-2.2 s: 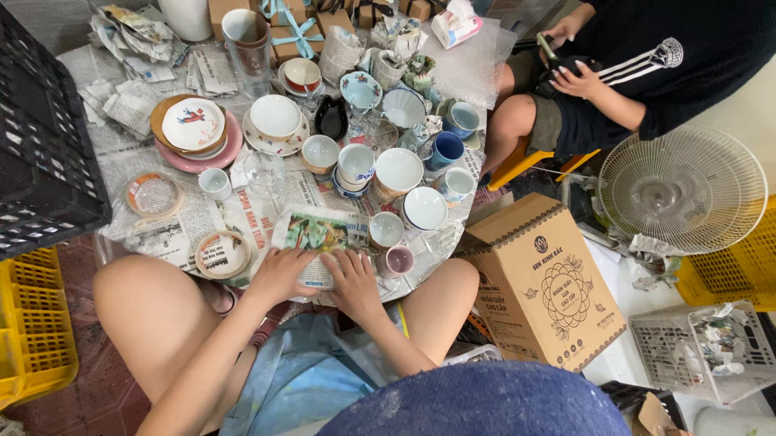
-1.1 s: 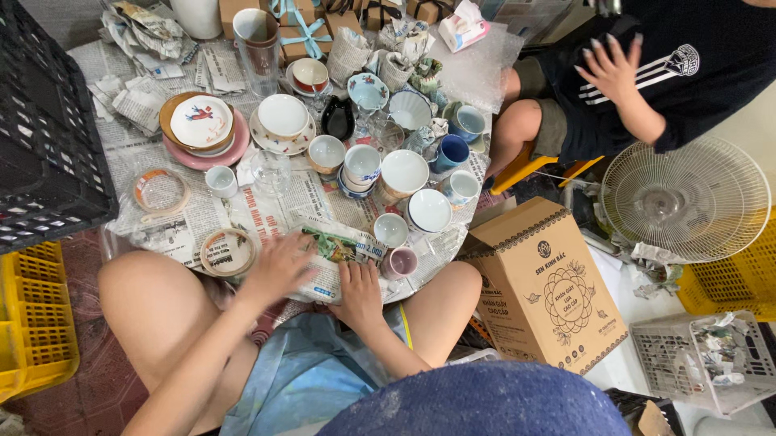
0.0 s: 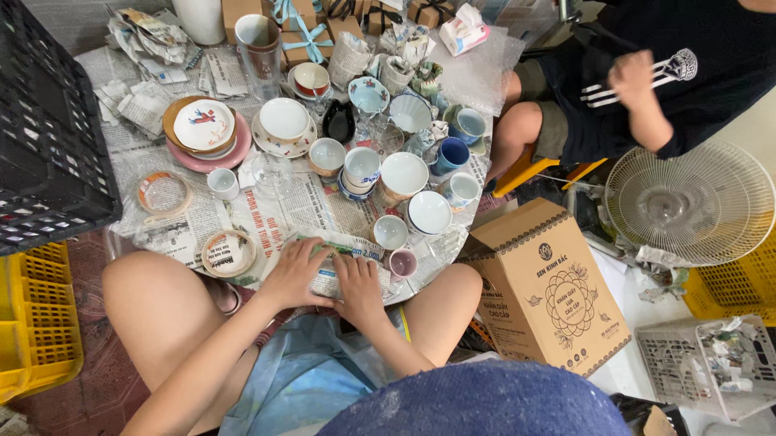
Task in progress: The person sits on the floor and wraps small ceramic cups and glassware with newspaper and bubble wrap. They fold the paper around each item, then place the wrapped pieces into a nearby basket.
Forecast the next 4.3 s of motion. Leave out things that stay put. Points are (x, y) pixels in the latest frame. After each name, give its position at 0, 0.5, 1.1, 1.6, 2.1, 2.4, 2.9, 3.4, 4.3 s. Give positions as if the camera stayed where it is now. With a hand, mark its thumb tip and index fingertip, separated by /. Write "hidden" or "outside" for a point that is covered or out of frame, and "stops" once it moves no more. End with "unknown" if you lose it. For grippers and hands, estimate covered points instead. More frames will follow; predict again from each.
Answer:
left hand: (329, 304)/(328, 247) (315, 294)/(324, 257) (320, 306)/(318, 261) (311, 306)/(293, 264) (325, 302)/(331, 262) (322, 305)/(329, 261) (319, 297)/(328, 253) (309, 295)/(316, 254) (319, 293)/(325, 255)

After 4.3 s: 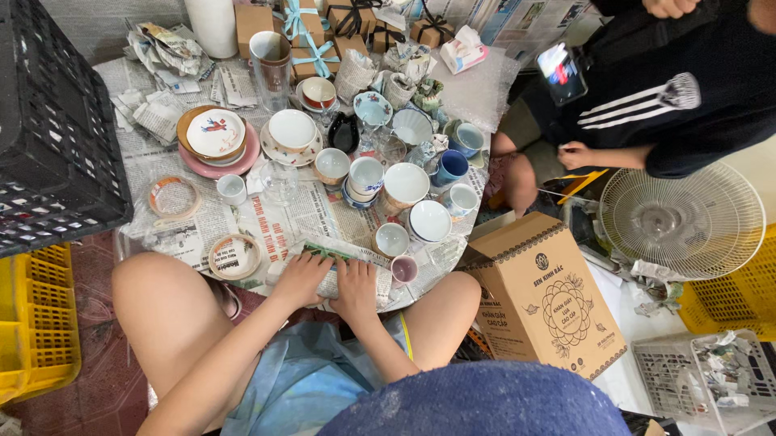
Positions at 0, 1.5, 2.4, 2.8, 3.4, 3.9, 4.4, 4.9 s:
newspaper-wrapped bundle: (331, 269) (322, 274) (315, 277) (316, 279) (320, 277) (351, 272) (358, 248) (370, 244)
left hand: (321, 299)/(328, 261) (308, 293)/(318, 258) (307, 302)/(318, 248) (305, 303)/(308, 263) (315, 302)/(313, 261) (343, 294)/(330, 262) (342, 283)/(328, 251) (319, 281)/(321, 278)
right hand: (334, 301)/(340, 259) (331, 298)/(335, 255) (320, 304)/(327, 260) (316, 307)/(327, 261) (319, 301)/(329, 263) (323, 302)/(345, 256) (348, 260)/(358, 244) (380, 238)/(366, 228)

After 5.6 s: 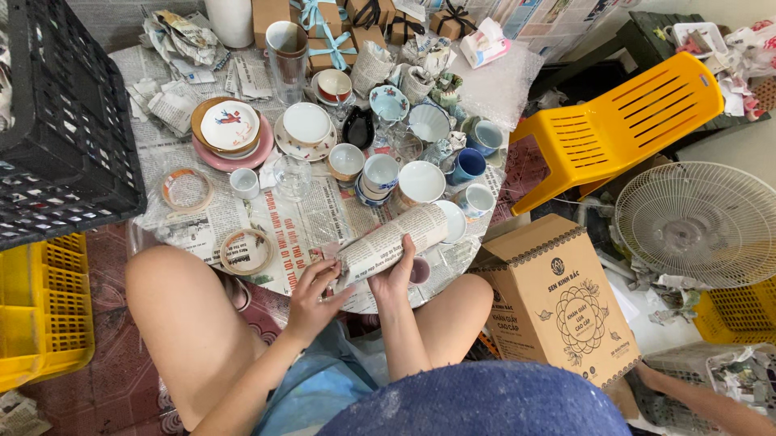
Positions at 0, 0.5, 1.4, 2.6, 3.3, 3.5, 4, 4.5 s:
newspaper-wrapped bundle: (388, 245) (362, 255) (333, 269) (321, 260) (326, 256) (326, 257) (323, 255) (319, 262)
beige masking tape roll: (244, 251) (244, 251) (244, 251) (244, 251) (244, 251) (244, 251) (255, 241) (263, 273)
left hand: (348, 289)/(336, 268) (341, 303)/(338, 253) (334, 254)/(336, 237) (314, 261)/(309, 240) (342, 269)/(323, 235) (341, 263)/(329, 238) (269, 247)/(252, 233) (258, 289)/(245, 274)
right hand: (408, 236)/(381, 226) (386, 241)/(349, 239) (354, 266)/(342, 268) (328, 248)/(322, 239) (313, 249)/(314, 238) (308, 251)/(313, 242) (304, 259)/(321, 226) (363, 276)/(377, 261)

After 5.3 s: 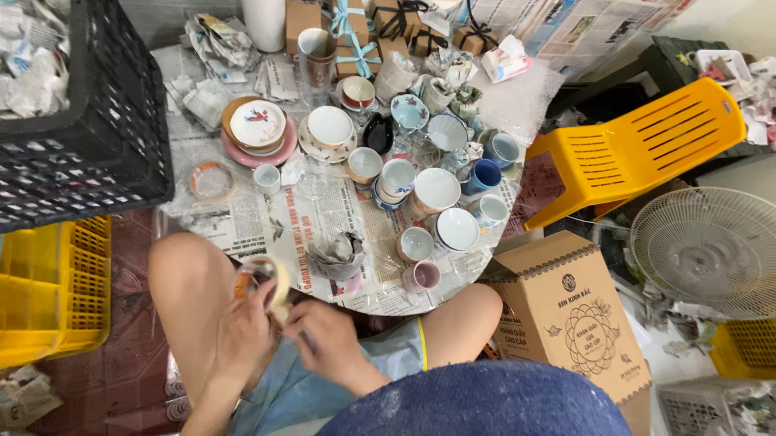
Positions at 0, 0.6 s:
beige masking tape roll: (264, 283) (279, 310)
left hand: (286, 313)/(273, 282) (301, 329)/(291, 321)
right hand: (289, 336)/(291, 332) (312, 310)/(326, 310)

